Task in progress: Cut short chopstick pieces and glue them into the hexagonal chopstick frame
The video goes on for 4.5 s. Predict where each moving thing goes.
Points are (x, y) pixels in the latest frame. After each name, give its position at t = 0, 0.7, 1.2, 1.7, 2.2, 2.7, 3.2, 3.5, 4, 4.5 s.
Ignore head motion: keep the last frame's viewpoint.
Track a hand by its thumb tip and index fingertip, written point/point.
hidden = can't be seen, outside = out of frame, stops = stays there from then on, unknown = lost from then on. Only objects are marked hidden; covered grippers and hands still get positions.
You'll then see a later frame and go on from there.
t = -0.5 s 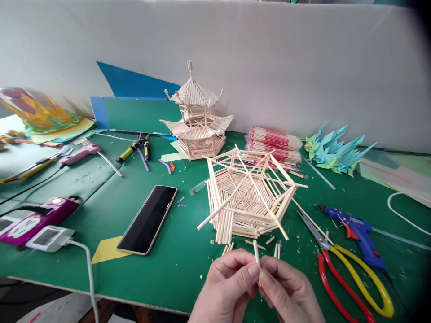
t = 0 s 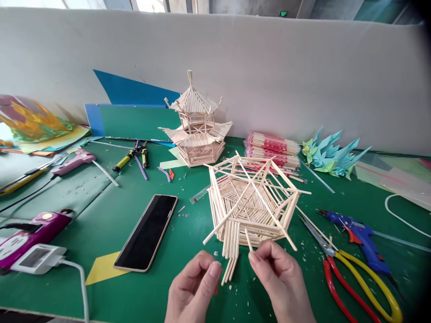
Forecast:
short chopstick piece: (249, 242) (244, 236) (244, 236) (243, 236) (242, 237) stops
left hand: (217, 256)/(218, 275) (227, 238)/(227, 246) (229, 239)/(227, 244) (227, 241)/(227, 244) (228, 239)/(228, 244) (228, 240)/(227, 245) (227, 240)/(227, 245) (230, 239)/(227, 243) (233, 239)/(229, 245) (247, 246)/(247, 239)
right hand: (250, 251)/(259, 274) (245, 244)/(256, 267) (244, 243)/(252, 263) (242, 242)/(252, 263) (240, 241)/(251, 262) (239, 239)/(249, 262) (239, 238)/(249, 262) (241, 241)/(247, 262) (240, 241)/(245, 261) (245, 239)/(245, 256)

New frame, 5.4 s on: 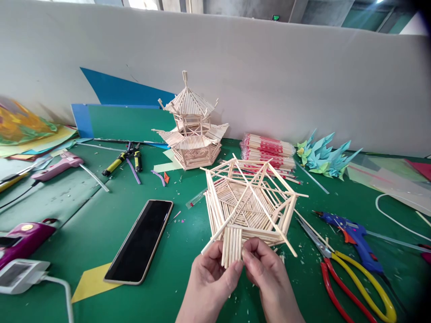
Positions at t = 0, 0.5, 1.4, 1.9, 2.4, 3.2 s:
left hand: (246, 261)/(243, 254) (232, 280)/(228, 299) (226, 246)/(225, 262) (226, 247)/(225, 260) (206, 272)/(211, 289) (236, 278)/(235, 283)
right hand: (245, 250)/(242, 261) (240, 258)/(238, 267) (240, 258)/(240, 274) (239, 257)/(242, 274) (275, 281)/(267, 285) (298, 276)/(295, 268)

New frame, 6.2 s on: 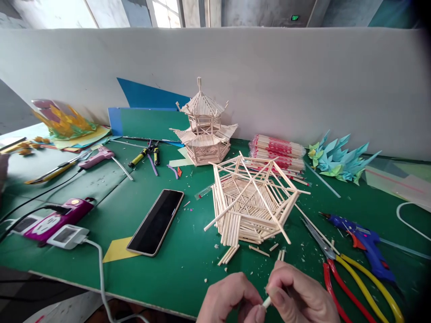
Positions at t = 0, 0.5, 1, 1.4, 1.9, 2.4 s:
tiny chopstick offcut: hidden (243, 283) (259, 277) (259, 268) (259, 268) hidden

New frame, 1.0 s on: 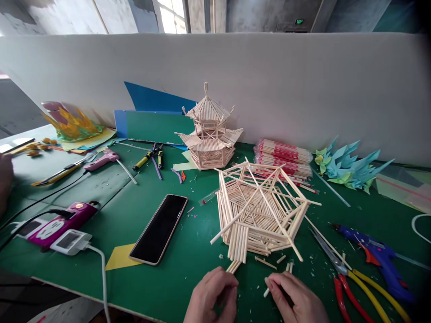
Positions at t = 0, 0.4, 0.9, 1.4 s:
tiny chopstick offcut: (267, 292) (267, 281) (267, 281) hidden
left hand: (231, 282)/(238, 292) (229, 271)/(231, 277) (232, 261)/(233, 270) (227, 261)/(230, 270)
right hand: (272, 282)/(266, 281) (275, 276)/(267, 269) (275, 273)/(268, 266) (244, 266)/(236, 267)

